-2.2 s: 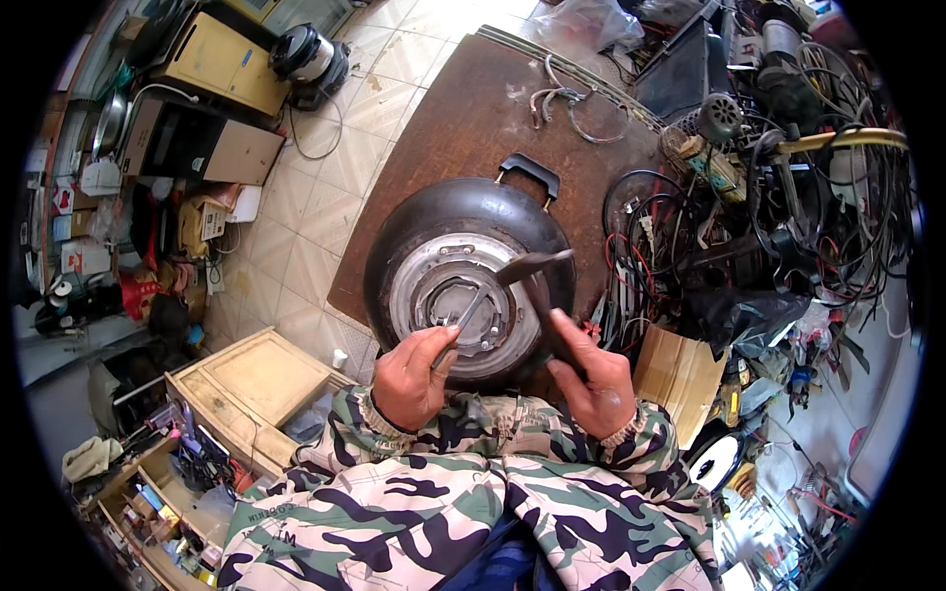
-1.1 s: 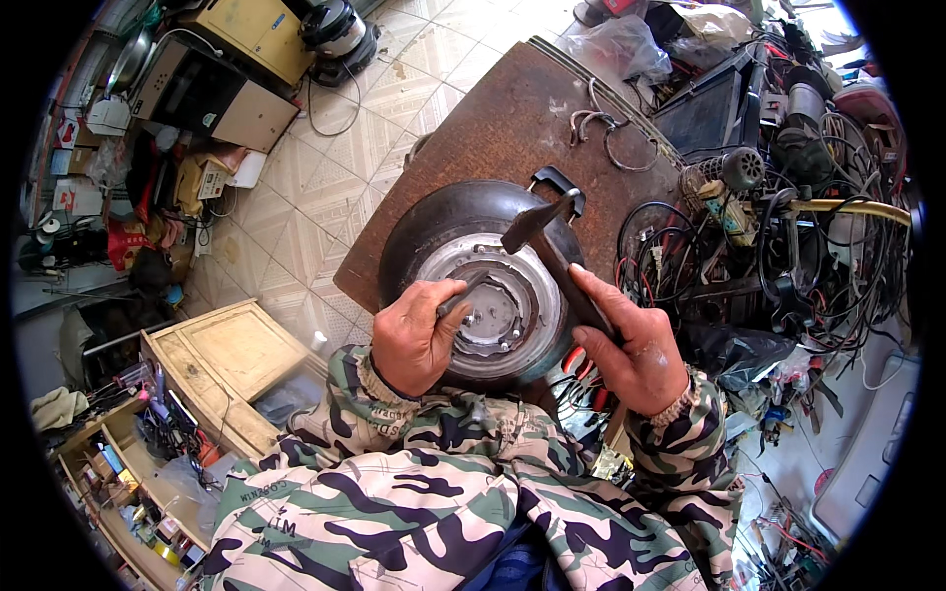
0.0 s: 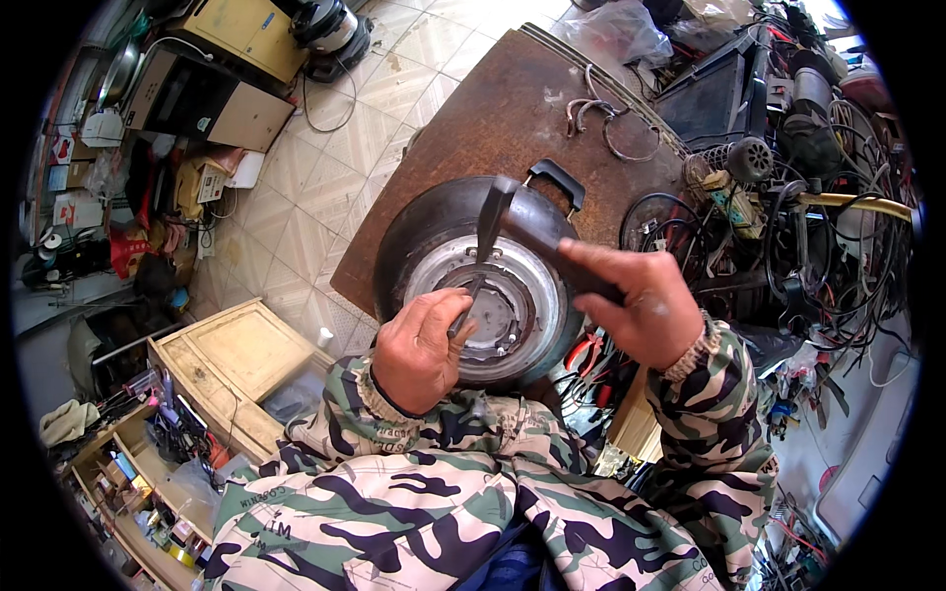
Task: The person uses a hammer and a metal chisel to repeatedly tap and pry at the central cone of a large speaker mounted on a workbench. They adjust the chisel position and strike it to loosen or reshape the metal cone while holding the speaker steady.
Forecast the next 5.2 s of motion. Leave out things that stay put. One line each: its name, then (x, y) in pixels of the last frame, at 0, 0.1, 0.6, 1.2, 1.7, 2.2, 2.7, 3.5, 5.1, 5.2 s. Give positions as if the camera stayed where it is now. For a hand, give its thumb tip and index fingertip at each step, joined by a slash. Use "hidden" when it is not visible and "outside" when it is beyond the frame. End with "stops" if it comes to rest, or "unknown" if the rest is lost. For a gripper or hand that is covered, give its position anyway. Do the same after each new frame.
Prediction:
hammer with dark wooden handle: (541, 244) (538, 247) (530, 257) (553, 231) (529, 244) (499, 241) (517, 258) (548, 264) (566, 287) (577, 281)
slim metal chisel: (463, 305) (464, 306) (466, 316) (465, 318) (463, 314) (466, 317) (467, 323) (476, 317) (491, 314) (492, 315)
right hand: (586, 303)/(565, 247) (587, 299)/(568, 240) (584, 310)/(562, 253) (593, 305)/(580, 242) (582, 317)/(561, 251) (561, 300)/(530, 239) (580, 310)/(550, 253) (588, 342)/(581, 279) (588, 362)/(591, 309) (591, 358)/(599, 304)

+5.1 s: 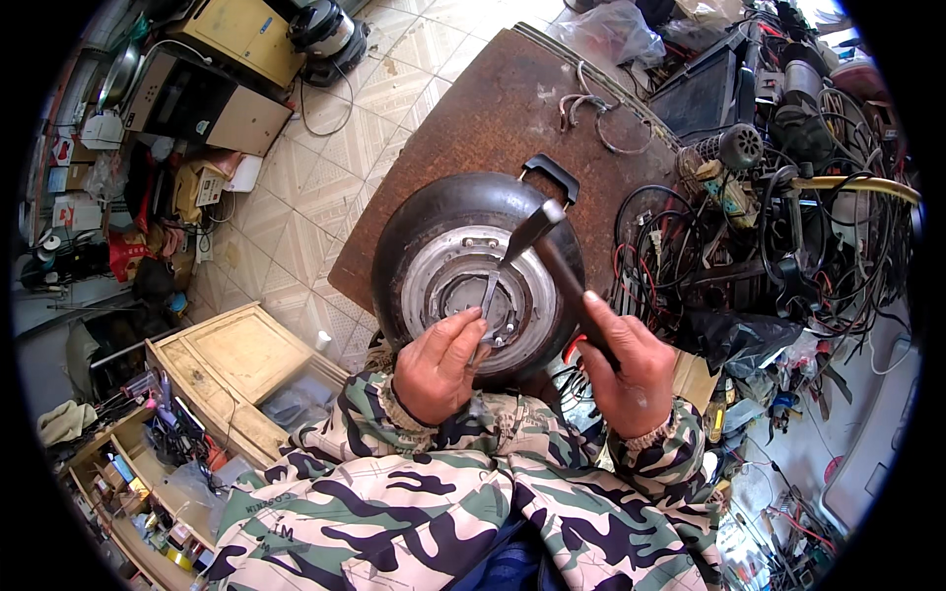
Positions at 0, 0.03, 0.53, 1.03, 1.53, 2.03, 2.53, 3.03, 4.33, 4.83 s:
hammer with dark wooden handle: (560, 273) (571, 267) (559, 276) (624, 266) (591, 168) (556, 139) (606, 237) (535, 384) (522, 395) (553, 423)
slim metal chisel: (486, 303) (486, 303) (473, 314) (372, 322) (387, 356) hidden hidden hidden (469, 298) (517, 292)
black wok-like pan with silver base (speaker): (479, 281) (479, 281) (479, 281) (479, 281) (481, 282) (480, 280) (456, 260) (471, 266) (493, 280) (493, 280)
left hand: (483, 349)/(483, 320) (483, 348)/(483, 320) (468, 347)/(462, 318) (314, 311)/(336, 313) (406, 363)/(397, 346) (404, 356)/(403, 344) (336, 249)/(344, 241) (453, 143)/(471, 146) (475, 308)/(492, 297) (521, 306)/(529, 297)
right hand: (584, 349)/(585, 293) (587, 345)/(594, 288) (588, 346)/(591, 289) (596, 322)/(608, 304) (576, 215)/(589, 209) (563, 184)/(577, 170) (585, 276)/(604, 272) (491, 383)/(505, 397) (490, 406)/(489, 419) (514, 429)/(510, 431)

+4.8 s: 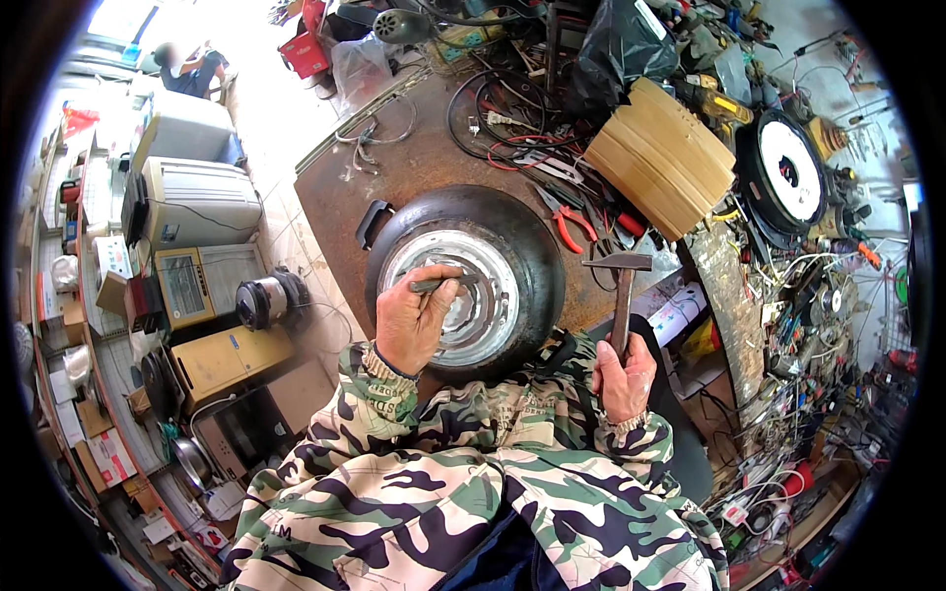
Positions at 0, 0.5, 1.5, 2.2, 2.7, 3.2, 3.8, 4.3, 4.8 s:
hammer with dark wooden handle: (622, 300) (588, 309) (592, 321) (548, 310) (509, 319) (561, 303) (545, 335) (550, 329) (582, 323)
slim metal chisel: (440, 282) (439, 280) (448, 300) (445, 304) (440, 307) (444, 303) (449, 310) (448, 302) (425, 286)
left hand: (453, 284)/(454, 273) (452, 280)/(450, 272) (456, 302)/(452, 287) (454, 305)/(452, 291) (453, 307)/(450, 292) (450, 305)/(449, 290) (456, 312)/(454, 297) (453, 306)/(454, 292) (431, 289)/(434, 278)
right hand: (600, 341)/(606, 344) (568, 355)/(580, 348) (559, 366)/(592, 332) (534, 372)/(557, 325) (521, 380)/(533, 330) (543, 372)/(566, 330) (520, 393)/(540, 352) (517, 387)/(541, 347) (553, 382)/(585, 347)

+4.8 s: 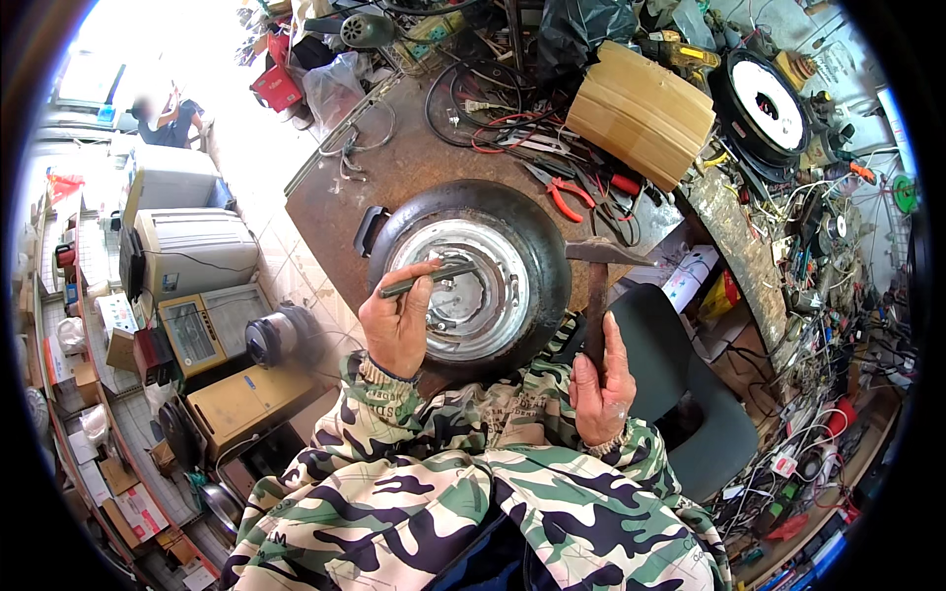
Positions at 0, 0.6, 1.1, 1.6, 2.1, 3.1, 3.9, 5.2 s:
hammer with dark wooden handle: (597, 293) (522, 318) (564, 294) (544, 267) (517, 274) (524, 262) (528, 236) (530, 236)
slim metal chisel: (426, 279) (448, 310) (433, 271) (454, 293) (454, 299) (454, 296) (444, 289) (435, 289)
left hand: (433, 281)/(434, 269) (461, 311)/(455, 295) (439, 273)/(436, 260) (465, 284)/(455, 270) (470, 292)/(456, 277) (464, 288)/(449, 272) (453, 287)/(438, 273) (444, 284)/(432, 274)
right hand: (578, 361)/(606, 317) (536, 381)/(545, 336) (560, 361)/(578, 314) (572, 330)/(569, 281) (567, 316)/(550, 270) (572, 301)/(553, 260) (571, 283)/(549, 243) (570, 292)/(547, 239)

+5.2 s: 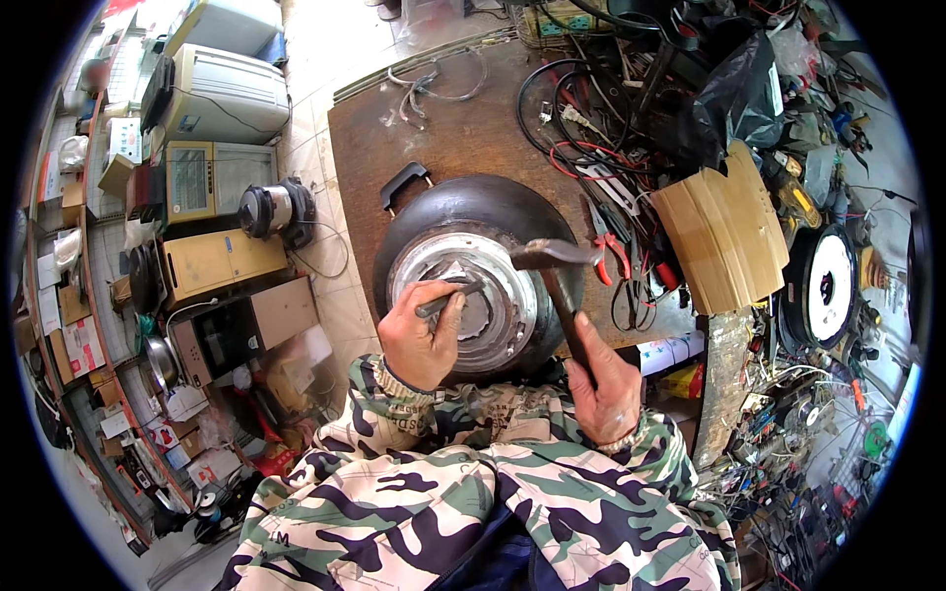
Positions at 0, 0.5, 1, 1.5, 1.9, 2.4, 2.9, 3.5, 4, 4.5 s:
hammer with dark wooden handle: (562, 297) (548, 330) (550, 335) (548, 305) (560, 247) (550, 245) (581, 234) (540, 238) (496, 271) (493, 231)
slim metal chisel: (448, 300) (443, 282) (438, 269) (459, 257) (450, 262) (445, 266) (415, 265) (420, 274) (394, 300) (365, 286)
left hand: (459, 297)/(452, 285) (450, 281)/(444, 273) (451, 268)/(445, 260) (469, 263)/(459, 255) (466, 265)/(456, 257) (462, 268)/(452, 260) (429, 262)/(423, 256) (434, 272)/(426, 265) (392, 295)/(389, 288) (377, 279)/(380, 284)
right hand: (567, 364)/(575, 313) (544, 392)/(562, 354) (541, 394)/(565, 361) (546, 367)/(565, 315) (574, 304)/(564, 257) (564, 308)/(550, 261) (591, 298)/(587, 249) (564, 307)/(558, 249) (543, 315)/(522, 259) (534, 302)/(501, 251)

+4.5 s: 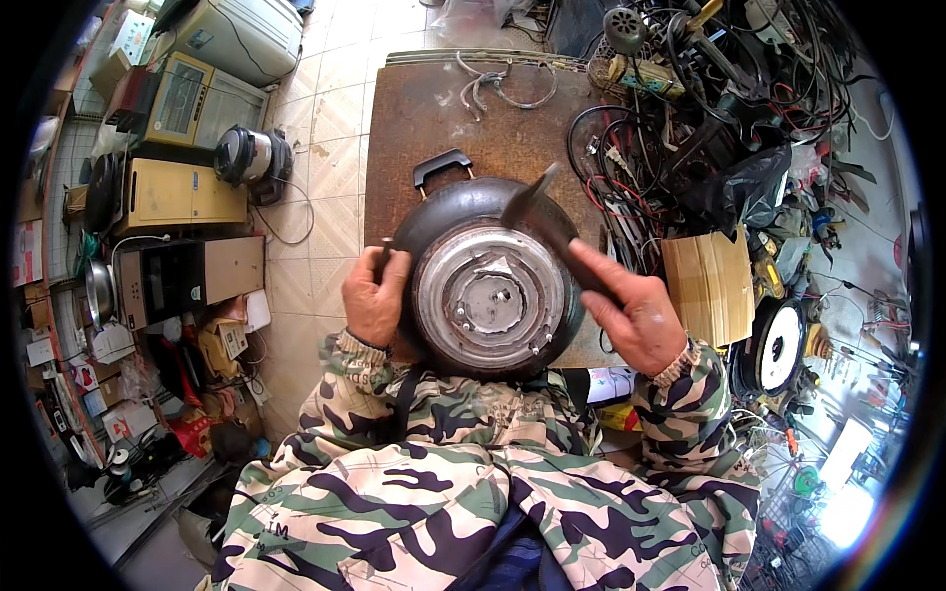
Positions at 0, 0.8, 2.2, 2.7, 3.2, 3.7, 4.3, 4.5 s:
hammer with dark wooden handle: (560, 236) (527, 271) (543, 262) (538, 272) (537, 275) (536, 274) (531, 255) (490, 253)
slim metal chisel: (383, 259) (406, 258) (408, 255) (378, 246) (431, 265) (448, 286) (469, 312) (474, 313)
left hand: (399, 255)/(397, 260) (439, 269)/(418, 266) (438, 265)/(418, 263) (382, 246)/(399, 242) (439, 261)/(436, 252) (451, 287)/(450, 271) (480, 313)/(473, 285) (484, 312)/(476, 286)
right hand: (582, 307)/(564, 256) (582, 309)/(560, 261) (578, 321)/(560, 272) (577, 319)/(560, 275) (571, 323)/(557, 279) (571, 322)/(557, 278) (578, 304)/(552, 253) (555, 281)/(514, 237)

